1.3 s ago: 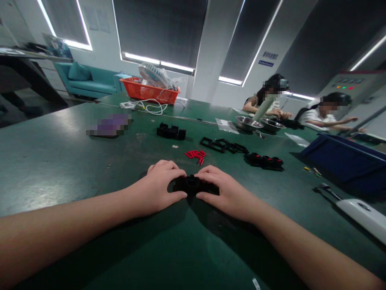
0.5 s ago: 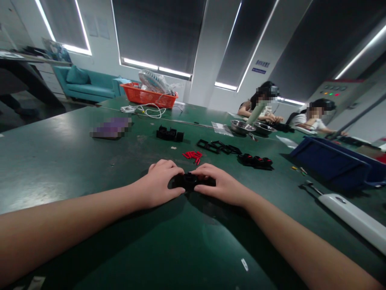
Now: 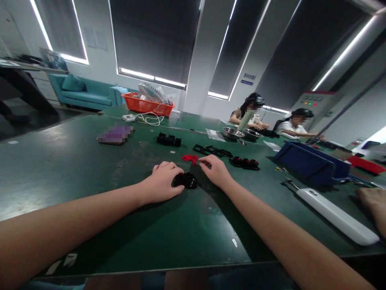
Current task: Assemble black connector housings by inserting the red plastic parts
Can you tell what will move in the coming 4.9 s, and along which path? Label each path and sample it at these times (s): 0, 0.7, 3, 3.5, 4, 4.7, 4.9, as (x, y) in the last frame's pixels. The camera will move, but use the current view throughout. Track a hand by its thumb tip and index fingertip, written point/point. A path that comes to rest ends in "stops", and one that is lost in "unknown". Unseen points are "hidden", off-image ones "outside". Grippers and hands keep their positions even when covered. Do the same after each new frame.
red plastic part: hidden (196, 161) hidden (201, 174) (193, 168) (193, 172) (192, 171)
left hand: (182, 186)/(184, 176) (186, 177)/(190, 174) (186, 178)/(189, 173) (187, 181)/(188, 176) (181, 187)/(185, 177) stops

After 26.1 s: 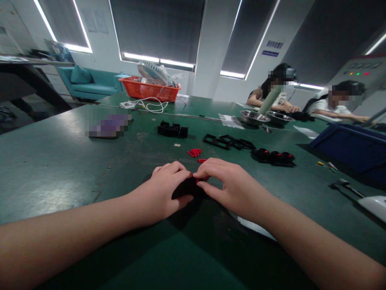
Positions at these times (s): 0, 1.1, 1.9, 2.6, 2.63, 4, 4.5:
black connector housing: (189, 188) (190, 188) (189, 188) (190, 188) (190, 188) (232, 164) (306, 164)
red plastic part: (197, 180) (197, 181) (197, 180) (197, 182) (197, 182) (235, 157) hidden
right hand: (202, 183)/(196, 184) (201, 184)/(197, 185) (200, 185)/(195, 185) (199, 191)/(195, 187) (199, 191)/(195, 187) (234, 163)/(234, 158) (299, 155)/(303, 163)

